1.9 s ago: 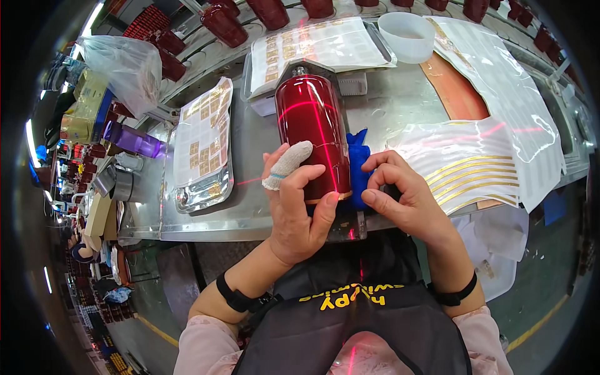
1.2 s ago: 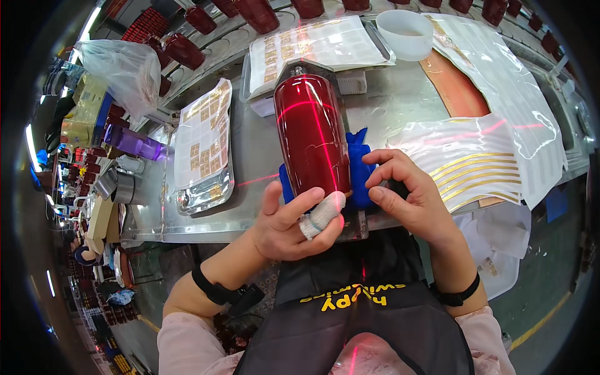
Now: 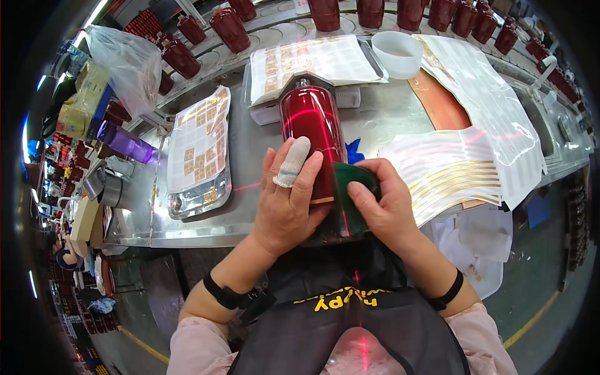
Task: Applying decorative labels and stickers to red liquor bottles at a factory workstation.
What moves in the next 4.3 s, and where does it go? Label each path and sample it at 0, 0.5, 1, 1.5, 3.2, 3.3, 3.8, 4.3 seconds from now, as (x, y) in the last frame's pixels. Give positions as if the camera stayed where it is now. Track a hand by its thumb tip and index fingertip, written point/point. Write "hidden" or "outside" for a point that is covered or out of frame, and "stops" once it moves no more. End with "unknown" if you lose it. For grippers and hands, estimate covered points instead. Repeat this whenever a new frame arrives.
left hand: (327, 200)/(320, 155) (328, 203)/(304, 161) (331, 205)/(310, 156) (326, 203)/(296, 153) (243, 104)/(246, 97) (264, 100)/(266, 94) (219, 153)/(225, 142) (247, 193)/(251, 184)
right hand: (352, 186)/(357, 170) (351, 188)/(357, 173) (354, 189)/(360, 176) (354, 190)/(357, 175) (424, 91)/(401, 80) (414, 70)/(393, 67) (523, 155)/(512, 148) (468, 99)/(447, 88)

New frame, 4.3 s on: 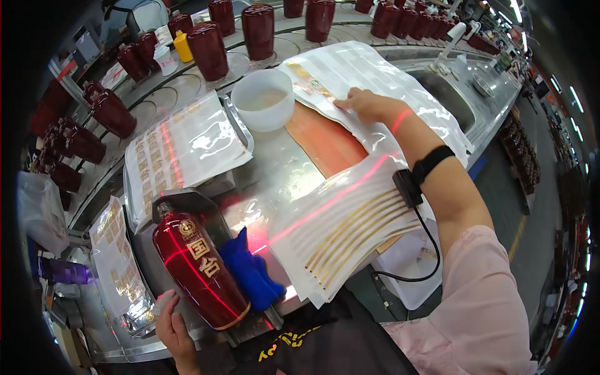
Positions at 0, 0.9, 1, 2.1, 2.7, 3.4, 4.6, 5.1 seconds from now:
green plastic squeegee: hidden hidden hidden (374, 90) hidden hidden hidden (279, 250)
gold band decal with green emblem: (312, 82) (311, 83) (309, 83) (312, 73) (353, 88) (217, 240) (199, 306) (203, 302)
left hand: (173, 312)/(173, 297) (183, 309)/(183, 299) (183, 309)/(183, 299) (186, 310)/(189, 302) (197, 316)/(181, 293) (238, 305)/(174, 279) (195, 295)/(199, 298) (194, 293)/(199, 298)
right hand: (363, 111)/(336, 106) (377, 105)/(346, 96) (375, 104)/(344, 94) (340, 73)/(345, 78) (384, 86)/(393, 85) (293, 150)/(309, 134) (257, 263)/(275, 263) (257, 260)/(270, 260)

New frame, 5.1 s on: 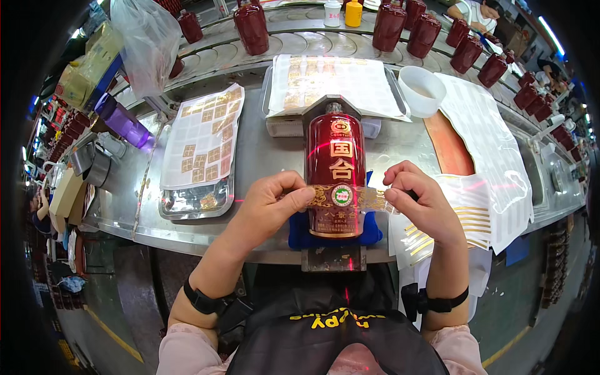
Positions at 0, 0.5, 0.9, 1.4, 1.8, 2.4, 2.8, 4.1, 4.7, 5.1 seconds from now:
green plastic squeegee: (412, 195) (405, 194) (395, 194) (383, 196) (384, 196) (383, 195) (378, 210) (375, 197) (378, 196) (355, 191)
gold band decal with green emblem: (342, 196) (342, 196) (341, 195) (342, 196) (342, 196) (342, 196) (340, 195) (341, 195) (343, 195) (326, 195)
left hand: (313, 193)/(306, 203) (314, 193)/(306, 202) (314, 192)/(306, 202) (312, 195)/(304, 204) (325, 197)/(302, 159) (329, 197)/(306, 158) (330, 196)/(308, 158) (334, 218)/(303, 154) (329, 197)/(305, 156) (332, 196)/(307, 155)
right hand: (388, 195)/(396, 202) (383, 194)/(393, 200) (369, 195)/(379, 192) (354, 200)/(372, 197) (354, 200)/(372, 197) (355, 198)/(375, 198) (378, 197)/(383, 179) (356, 209)/(368, 161) (361, 205)/(380, 154) (362, 176)/(368, 157)

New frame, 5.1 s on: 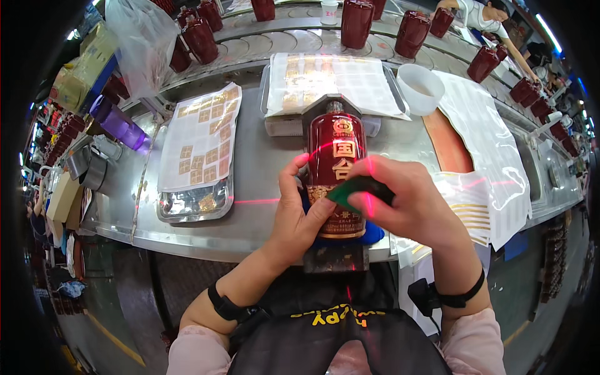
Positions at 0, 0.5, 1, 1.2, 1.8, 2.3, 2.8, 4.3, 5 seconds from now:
green plastic squeegee: (358, 191) (382, 201) (377, 200) (381, 203) (382, 216) (378, 202) (377, 199) hidden hidden
gold band decal with green emblem: (328, 195) (344, 195) (343, 195) (343, 194) (344, 194) (345, 193) (347, 193) (352, 196) (346, 194)
left hand: (334, 196)/(308, 155) (332, 190)/(308, 154) (341, 191)/(309, 154) (336, 192)/(308, 153) (331, 211)/(307, 154) (332, 213)/(305, 153) (330, 213)/(307, 154) (353, 231)/(335, 178) (349, 245)/(316, 186)
right hand: (364, 175)/(370, 157) (383, 182)/(385, 173) (380, 185)/(383, 175) (378, 194)/(380, 181) (380, 209)/(377, 198) (358, 218)/(377, 167) (358, 214)/(373, 165) (364, 238)/(361, 190) (365, 238)/(362, 188)

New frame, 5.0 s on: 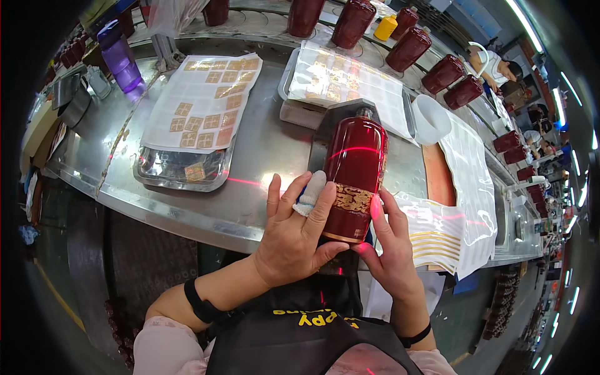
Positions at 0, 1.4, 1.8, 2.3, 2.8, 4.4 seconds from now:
green plastic squeegee: hidden hidden hidden (401, 188) (392, 189) (370, 211)
gold band decal with green emblem: (353, 200) (339, 198) (347, 201) (354, 203) hidden (344, 199)
left hand: (346, 250)/(330, 185) (338, 244)/(323, 169) (342, 244)/(342, 178) (349, 234)/(350, 176) (363, 220)/(368, 211) (327, 238)/(335, 194)
right hand: (356, 245)/(371, 198) (354, 248)/(374, 204) (382, 224)/(392, 194) (398, 188)/(392, 168) (393, 209)/(384, 201) (382, 205)/(381, 188)

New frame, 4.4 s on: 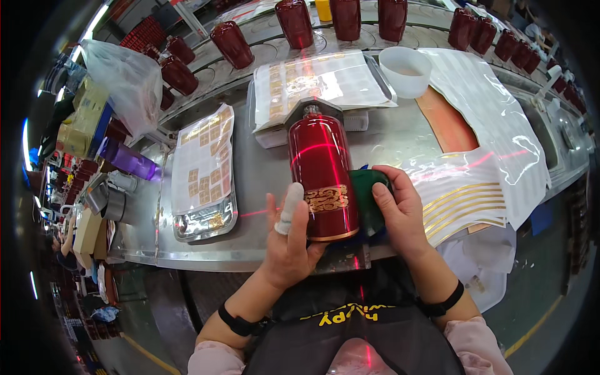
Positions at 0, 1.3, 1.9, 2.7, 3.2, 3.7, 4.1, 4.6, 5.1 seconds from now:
green plastic squeegee: (368, 197) (357, 179) (347, 207) (362, 193) (347, 228) (344, 247) (349, 240) (378, 196) (389, 182)
gold band decal with green emblem: (325, 199) (323, 200) (318, 200) (337, 196) (331, 196) (334, 195) (337, 196) (341, 195) (343, 195)
left hand: (330, 238)/(305, 200) (325, 235)/(297, 194) (330, 237)/(294, 190) (332, 236)/(279, 183) (339, 235)/(285, 176) (342, 236)/(291, 178) (343, 239)/(291, 178) (327, 196)/(294, 161) (327, 197)/(298, 160)
right hand: (376, 186)/(373, 168) (357, 196)/(356, 172) (371, 223)/(356, 204) (371, 212)/(364, 187) (356, 227)/(344, 217) (352, 255)/(337, 240) (362, 241)/(351, 221) (377, 187)/(379, 180) (389, 188)/(388, 156)

